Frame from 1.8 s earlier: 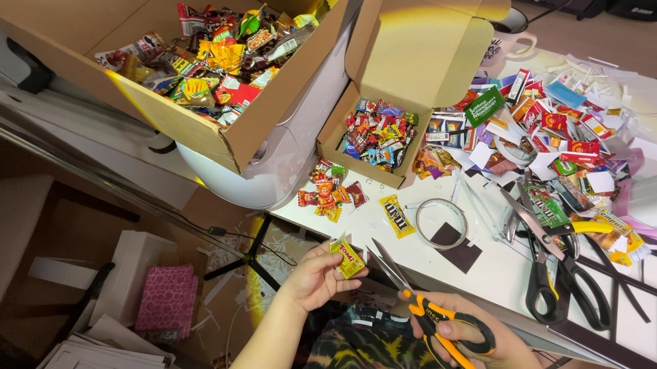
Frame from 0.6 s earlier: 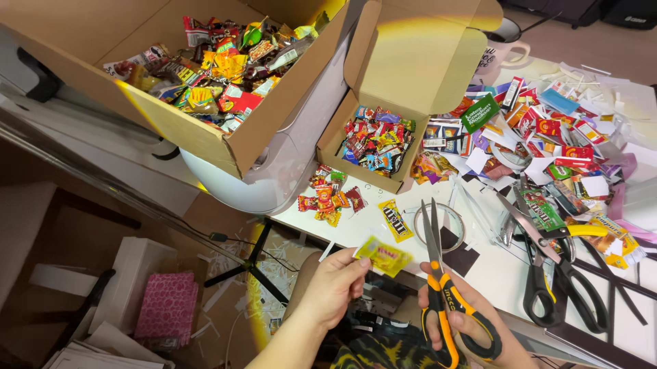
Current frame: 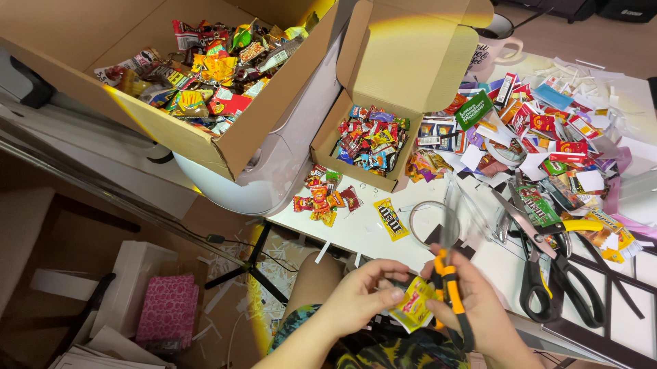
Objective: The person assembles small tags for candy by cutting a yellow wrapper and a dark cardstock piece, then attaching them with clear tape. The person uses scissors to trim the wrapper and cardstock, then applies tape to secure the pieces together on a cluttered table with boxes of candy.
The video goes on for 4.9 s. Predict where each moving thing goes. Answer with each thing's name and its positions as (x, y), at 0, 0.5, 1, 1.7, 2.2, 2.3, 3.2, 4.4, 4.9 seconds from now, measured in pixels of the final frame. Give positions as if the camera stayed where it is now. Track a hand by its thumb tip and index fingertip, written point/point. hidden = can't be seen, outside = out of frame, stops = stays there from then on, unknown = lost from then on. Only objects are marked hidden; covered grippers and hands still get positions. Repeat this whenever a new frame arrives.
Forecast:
yellow Tomi wrapper with white back: (415, 304) (385, 259) (382, 253) (384, 254) (383, 256) (382, 259) (349, 272) (317, 257) (314, 257)
orange and black scissors: (446, 271) (432, 285) (413, 302) (416, 304) (415, 304) (415, 303) (408, 312) (398, 307) (398, 304)
left hand: (401, 294)/(406, 271) (386, 275)/(384, 254) (380, 265)/(381, 245) (383, 267)/(384, 246) (384, 269)/(379, 241) (385, 272)/(362, 221) (354, 282)/(372, 262) (318, 259)/(340, 252) (315, 258)/(335, 250)
right hand: (425, 303)/(429, 250) (428, 333)/(413, 263) (403, 337)/(394, 280) (404, 334)/(393, 282) (400, 332)/(394, 284) (401, 334)/(394, 285) (461, 335)/(381, 309) (407, 334)/(376, 298) (408, 322)/(377, 298)

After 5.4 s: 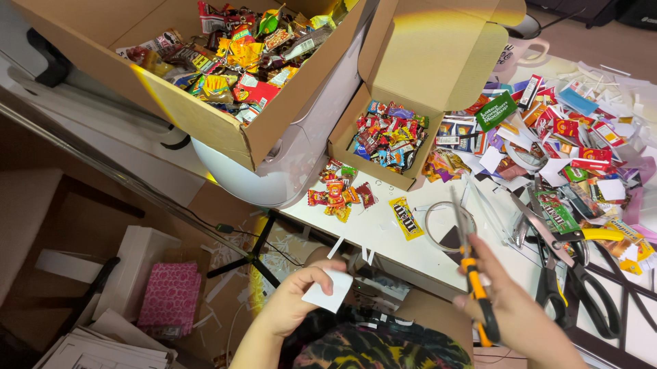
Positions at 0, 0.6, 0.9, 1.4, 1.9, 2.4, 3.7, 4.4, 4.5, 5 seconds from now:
yellow Tomi wrapper with white back: (327, 290) (326, 258) (312, 259) (315, 270) (334, 257) (389, 269) (388, 296) (396, 307) (397, 308) (400, 312)
orange and black scissors: (471, 273) (483, 235) (489, 236) stops
thin white tape strip: (335, 248) (335, 248) (335, 248) (356, 253) (376, 258) (418, 266) (426, 294) (417, 300) stops
left hand: (337, 301)/(327, 295) (328, 273)/(340, 261) (310, 258)/(323, 261) (312, 266)/(320, 263) (331, 267)/(321, 260) (396, 282)/(388, 270) (387, 283)/(388, 282) (401, 283)/(403, 291) (403, 284)/(405, 291) (405, 284)/(406, 296)
right hand: (456, 300)/(467, 236) (467, 262)/(473, 225) (383, 252)/(396, 255) (338, 253)/(336, 246) (383, 262)/(385, 253) (409, 276)/(418, 261) (424, 292)/(420, 284) (415, 293)/(414, 300) (416, 292)/(416, 301) (416, 295)/(417, 305)

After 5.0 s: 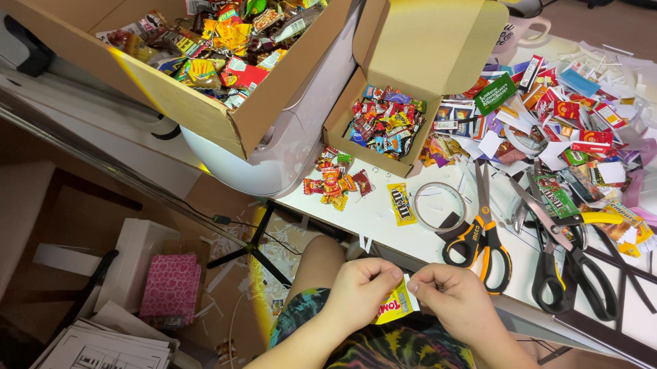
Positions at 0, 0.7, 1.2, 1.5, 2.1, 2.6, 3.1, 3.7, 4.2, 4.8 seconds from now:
thin white tape strip: (412, 293) (411, 288) (415, 292) (417, 292) (414, 294) (409, 294) (408, 292) (411, 279) (410, 275) (414, 285)
right hand: (411, 283)/(412, 294) (412, 280)/(411, 288) (416, 288)/(412, 286) (419, 294)/(416, 293) (418, 304)/(426, 259) (414, 302)/(426, 268) (412, 299)/(424, 270) (413, 291)/(421, 273) (412, 282)/(415, 278) (415, 280)/(416, 285)

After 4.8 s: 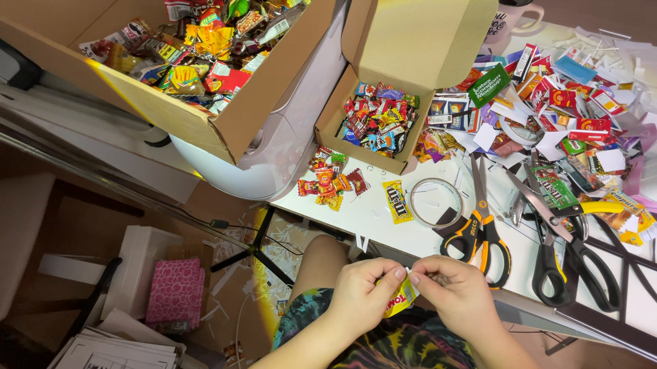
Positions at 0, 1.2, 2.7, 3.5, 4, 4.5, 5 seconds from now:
yellow Tomi wrapper with white back: (399, 295) (394, 289) (396, 272) (401, 231) stops
orange and black scissors: (483, 215) (483, 215) (483, 215) (485, 215) (516, 238) (498, 266) (495, 273)
dark cardstock sheet: (449, 222) (449, 222) (449, 222) (449, 222) (461, 229) (463, 222) (480, 239)
roll of tape: (435, 203) (435, 203) (435, 203) (435, 203) (435, 203) (427, 179) (430, 177)
left hand: (401, 270)/(406, 277) (389, 259)/(390, 268) (378, 268)/(375, 256) (394, 260)/(391, 238) (469, 290)/(466, 243) (465, 268)/(458, 237) (472, 234)/(468, 207)
right hand: (413, 276)/(414, 281) (409, 280)/(419, 258) (419, 279)/(414, 275) (474, 248)/(489, 212) (546, 291)/(525, 235) (482, 297)/(481, 248) (471, 304)/(482, 251)

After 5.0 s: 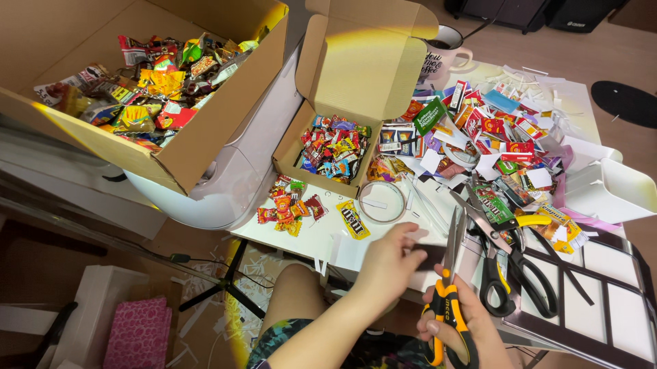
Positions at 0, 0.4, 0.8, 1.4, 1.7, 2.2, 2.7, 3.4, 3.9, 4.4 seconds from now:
orange and black scissors: (446, 289) (409, 315) (403, 307) (403, 308) (402, 309) (407, 310) (409, 311) (415, 303) (402, 316) (406, 328)
dark cardstock sheet: (430, 257) (378, 211) (403, 242) (407, 247) (408, 250) (411, 251) (416, 249) (410, 235) stops
small dark cardstock strip: hidden hidden hidden hidden hidden hidden hidden (400, 254) (371, 252) (359, 272)
left hand: (423, 253)/(419, 228) (356, 221)/(354, 205) (377, 247)/(378, 233) (380, 250)/(382, 236) (380, 253)/(382, 238) (384, 254)/(386, 239) (391, 252)/(394, 237) (391, 248)/(393, 240) (370, 268)/(374, 241) (352, 286)/(364, 261)
right hand: (426, 321)/(434, 269) (402, 356)/(394, 288) (394, 348)/(394, 284) (392, 354)/(387, 301) (392, 355)/(386, 316) (407, 344)/(391, 286) (404, 339)/(395, 283) (400, 327)/(405, 277) (407, 357)/(388, 290) outside/(387, 321)

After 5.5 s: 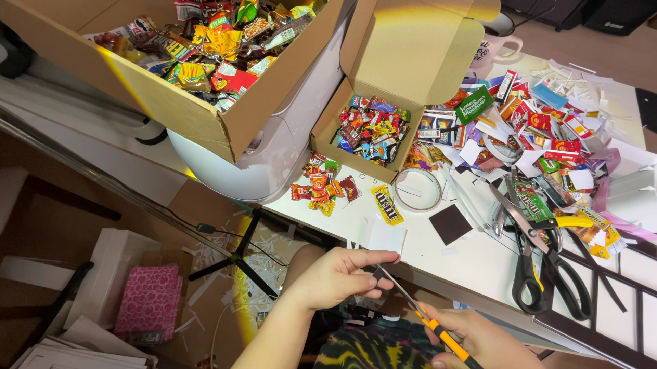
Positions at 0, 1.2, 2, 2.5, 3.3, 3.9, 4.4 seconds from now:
orange and black scissors: (429, 322) (468, 240) (469, 227) stops
small dark cardstock strip: (378, 274) (433, 270) (468, 250) (426, 252) (411, 263) (407, 265) (403, 271)
left hand: (377, 282)/(396, 257) (435, 270)/(442, 263) (456, 253)/(471, 243) (421, 261)/(424, 250) (404, 282)/(409, 259) (400, 286)/(407, 262) (399, 287)/(404, 264)
right hand: (429, 361)/(408, 305) (472, 272)/(462, 242) (474, 254)/(471, 245) (431, 255)/(434, 249) (414, 270)/(414, 259) (411, 274)/(408, 267) (412, 272)/(405, 265)

